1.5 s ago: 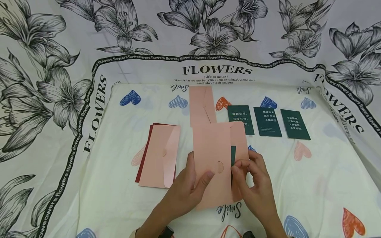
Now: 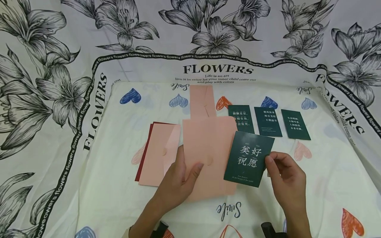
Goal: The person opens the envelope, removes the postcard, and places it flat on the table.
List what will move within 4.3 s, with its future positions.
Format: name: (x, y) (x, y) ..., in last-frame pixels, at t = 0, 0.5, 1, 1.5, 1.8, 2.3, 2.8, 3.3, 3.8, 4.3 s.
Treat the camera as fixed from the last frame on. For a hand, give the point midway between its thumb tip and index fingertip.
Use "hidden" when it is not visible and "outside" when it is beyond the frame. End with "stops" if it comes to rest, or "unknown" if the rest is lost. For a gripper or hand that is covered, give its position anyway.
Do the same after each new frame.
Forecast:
pink envelope: (205, 159) (200, 157) (197, 155) (200, 155) (198, 155) (197, 155) (195, 155) (203, 159) (209, 165) (210, 167)
dark green postcard: (249, 159) (263, 157) (271, 155) (259, 158) (252, 158) (245, 158) stops
left hand: (196, 154) (191, 153) (188, 151) (191, 152) (189, 151) (189, 151) (187, 151) (194, 155) (200, 161) (201, 161)
right hand: (263, 158) (281, 154) (287, 151) (269, 152) (261, 153) (255, 154) (263, 151) (244, 160) (225, 170) (221, 171)

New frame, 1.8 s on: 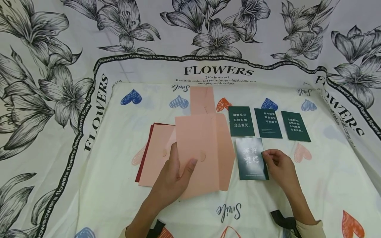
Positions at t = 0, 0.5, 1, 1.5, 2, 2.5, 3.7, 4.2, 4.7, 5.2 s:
pink envelope: (198, 156) (198, 156) (196, 156) (204, 160) (210, 166) (210, 168) (209, 168) (211, 169) (214, 169) (208, 167)
dark green postcard: (252, 159) (243, 157) (238, 159) stops
left hand: (190, 152) (189, 152) (187, 152) (194, 156) (201, 161) (201, 162) (196, 159) (197, 158) (200, 159) (200, 160)
right hand: (261, 154) (255, 155) (263, 152) (245, 161) (225, 171) (222, 172) (216, 174) (219, 174) (220, 172) (214, 169)

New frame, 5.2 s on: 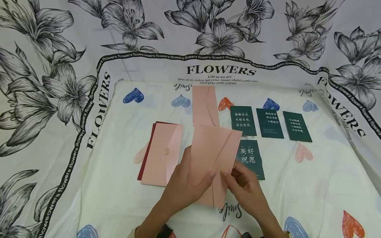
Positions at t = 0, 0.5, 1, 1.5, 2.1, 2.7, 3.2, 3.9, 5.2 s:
pink envelope: (212, 166) (207, 165) (172, 154) (160, 149) (162, 153) stops
pink envelope: (205, 106) (205, 106) (205, 106) (205, 106) (205, 106) (205, 106) (205, 106) (204, 106) (210, 113)
left hand: (204, 159) (197, 158) (162, 146) (147, 143) (146, 147) (147, 151) (146, 152) (152, 151) (169, 153)
right hand: (217, 169) (211, 170) (214, 172) (213, 173) (212, 173) (212, 170) (219, 137) (210, 117) (217, 122)

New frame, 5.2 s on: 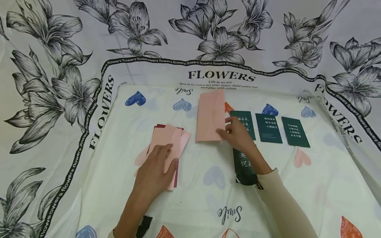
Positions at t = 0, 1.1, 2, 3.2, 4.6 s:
pink envelope: (211, 116) (218, 155) (218, 165) (216, 160) (219, 159)
left hand: (170, 155) (193, 149) (205, 155) (203, 152) (206, 157)
right hand: (218, 125) (228, 173) (226, 175) (238, 165) (233, 170)

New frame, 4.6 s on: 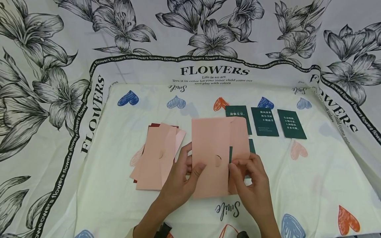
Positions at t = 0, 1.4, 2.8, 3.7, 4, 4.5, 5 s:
pink envelope: (211, 158) (210, 156) (202, 153) (203, 152) (203, 154) (202, 155) (211, 160)
dark green postcard: (230, 159) (235, 165) (284, 154) (274, 157) stops
left hand: (199, 155) (198, 152) (188, 149) (189, 148) (189, 149) (189, 150) (197, 154)
right hand: (228, 167) (241, 161) (300, 146) (284, 151) (283, 153) (284, 152) (244, 159)

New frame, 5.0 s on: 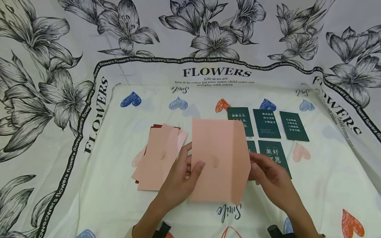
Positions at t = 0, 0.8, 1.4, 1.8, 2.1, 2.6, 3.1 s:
pink envelope: (212, 161) (218, 166) (220, 166) (221, 165) (220, 165) (209, 165) (161, 153)
left hand: (199, 154) (204, 161) (202, 157) (203, 156) (205, 158) (198, 159) (152, 145)
right hand: (246, 161) (226, 170) (225, 172) (227, 171) (224, 169) (215, 171) (226, 166)

